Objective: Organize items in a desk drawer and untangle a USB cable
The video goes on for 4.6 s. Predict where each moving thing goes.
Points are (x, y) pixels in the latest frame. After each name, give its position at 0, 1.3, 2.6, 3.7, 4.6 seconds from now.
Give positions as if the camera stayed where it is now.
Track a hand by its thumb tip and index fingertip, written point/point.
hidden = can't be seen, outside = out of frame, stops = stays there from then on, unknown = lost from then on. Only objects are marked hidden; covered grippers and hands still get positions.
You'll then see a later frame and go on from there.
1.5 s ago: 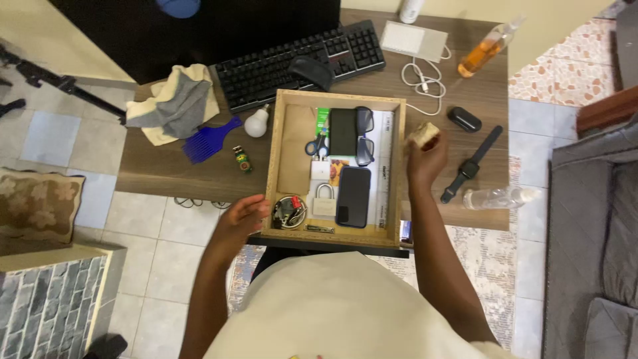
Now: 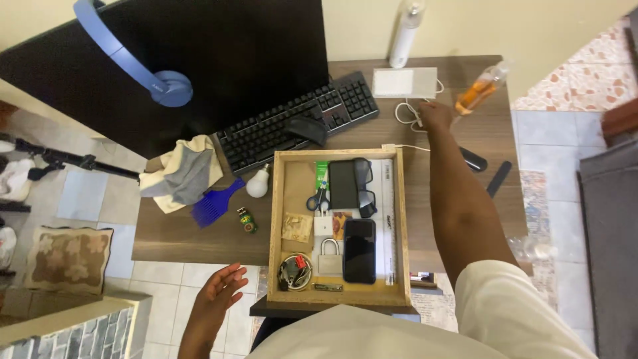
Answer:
white bubble-wrap pouch: (405, 83) (415, 245) (492, 311) (407, 220) (381, 194)
dark sunglasses: (365, 186) (365, 186) (365, 186) (349, 186) (351, 195)
left hand: (237, 278)/(240, 267) (405, 281)/(397, 262) (420, 287)/(478, 317) (364, 209)/(350, 202) (361, 217)/(346, 210)
right hand: (422, 106)/(420, 105) (462, 300)/(467, 286) (518, 355)/outside (404, 251)/(416, 248) (376, 221)/(380, 221)

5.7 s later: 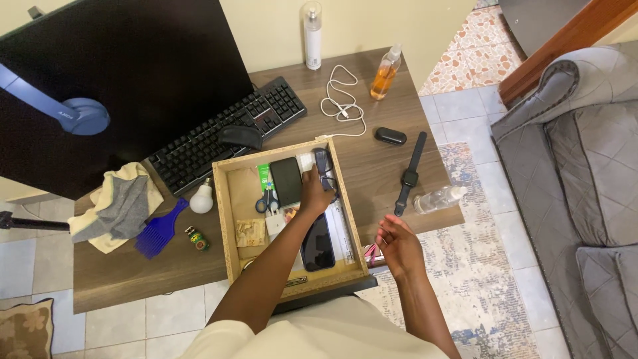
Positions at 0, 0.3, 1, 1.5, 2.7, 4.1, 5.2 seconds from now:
white USB cable: (342, 103) (342, 103) (335, 111) (359, 96) outside outside outside
left hand: (332, 194)/(313, 168) (300, 199)/(279, 177) (170, 315)/(153, 310) (180, 315)/(167, 301) outside outside outside
right hand: (385, 225)/(387, 218) (370, 183)/(369, 179) (335, 139)/(338, 140) (383, 86)/(376, 78) outside outside outside

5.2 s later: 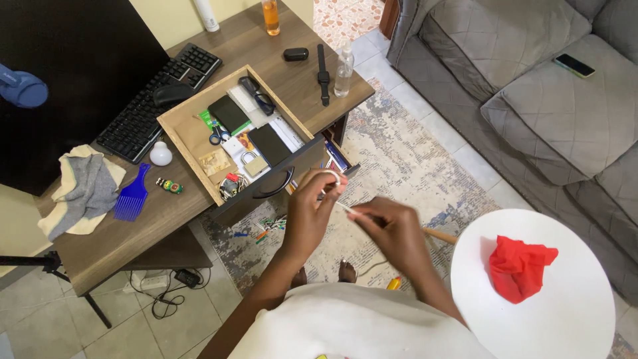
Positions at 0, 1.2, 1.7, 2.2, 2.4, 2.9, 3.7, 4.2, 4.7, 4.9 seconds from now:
white USB cable: (334, 192) (353, 202) (357, 213) (353, 189) (348, 184) (355, 203) (364, 194) (360, 208) (359, 202) (359, 214)
left hand: (343, 187)/(345, 185) (338, 181)/(342, 212) (359, 205)/(365, 205) (342, 188)/(345, 184) (339, 186)/(342, 182) (353, 212)/(354, 207) (354, 193)/(359, 202) (346, 198)/(353, 212) (347, 194)/(362, 203) (355, 197)/(360, 218)
right hand: (349, 217)/(345, 210) (352, 216)/(354, 206) (362, 198)/(363, 212) (368, 192)/(361, 180) (358, 201)/(356, 178) (357, 204)/(356, 199) (360, 196)/(358, 194) (352, 213)/(355, 193) (365, 193)/(362, 186) (356, 208)/(353, 206)

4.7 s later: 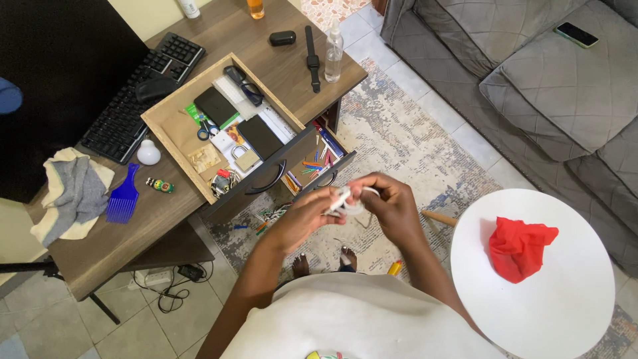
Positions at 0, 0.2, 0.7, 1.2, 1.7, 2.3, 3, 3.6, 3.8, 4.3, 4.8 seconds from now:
white USB cable: (348, 200) (347, 214) (343, 187) (340, 187) (358, 186) (344, 200) (345, 171) (340, 203) (338, 202) (344, 198) (340, 211)
left hand: (335, 193)/(351, 200) (342, 197)/(348, 219) (328, 183)/(340, 194) (324, 183)/(337, 190) (343, 193)/(343, 173) (330, 189)/(335, 185) (341, 187)/(338, 175) (342, 192)/(349, 182) (339, 193)/(347, 193) (328, 187)/(333, 186) (336, 206)/(345, 193)
right hand: (353, 190)/(350, 183) (344, 208)/(341, 206) (361, 178)/(353, 172) (359, 187)/(345, 184) (361, 186)/(354, 180) (353, 197)/(346, 201) (351, 176)/(347, 182) (338, 204)/(342, 206) (340, 205)/(341, 207) (346, 195)/(352, 181) (338, 198)/(339, 186)

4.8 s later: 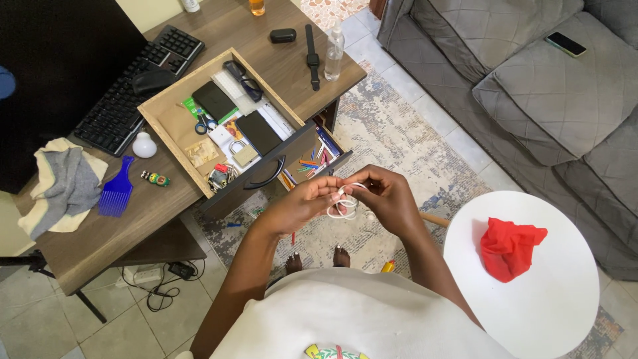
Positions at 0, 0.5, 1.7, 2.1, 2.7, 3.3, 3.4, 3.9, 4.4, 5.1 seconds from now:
white USB cable: (344, 202) (335, 176) (331, 175) (341, 176) (328, 173) (330, 166) (330, 167) (335, 179) (337, 179) (336, 197)
left hand: (339, 197)/(348, 185) (321, 173)/(331, 160) (324, 169)/(334, 160) (347, 179)/(341, 166) (314, 165)/(328, 169) (312, 164)/(321, 165) (316, 164)/(325, 164) (336, 192)/(317, 153) (327, 165)/(332, 171) (339, 197)/(343, 201)
right hand: (343, 188)/(344, 177) (340, 187)/(343, 176) (337, 181)/(341, 171) (342, 174)/(343, 168) (345, 178)/(346, 173) (332, 173)/(332, 155) (333, 170)/(333, 155) (340, 179)/(345, 185) (332, 182)/(340, 180) (335, 196)/(336, 185)

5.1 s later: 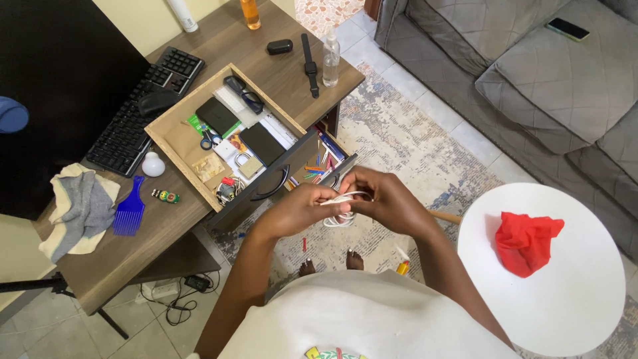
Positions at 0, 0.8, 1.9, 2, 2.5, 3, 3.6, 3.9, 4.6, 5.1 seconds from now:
white USB cable: (340, 207) (338, 175) (314, 170) (319, 170) (289, 157) (192, 161) (222, 185) (261, 180) (314, 178) (319, 169)
left hand: (343, 207)/(347, 210) (326, 176)/(330, 178) (287, 153)/(303, 158) (290, 157)/(314, 159) (262, 150)/(281, 138) (167, 147)/(177, 145) (208, 165)/(212, 165) (251, 158)/(261, 164) (289, 160)/(316, 158) (318, 172)/(327, 170)
right hand: (339, 207)/(339, 196) (338, 190)/(339, 181) (331, 201)/(332, 181) (328, 197)/(331, 177) (348, 184)/(347, 171) (381, 191)/(379, 204) (422, 169)/(414, 169) (411, 176)/(412, 169) (338, 192)/(323, 180) (331, 181)/(322, 165)

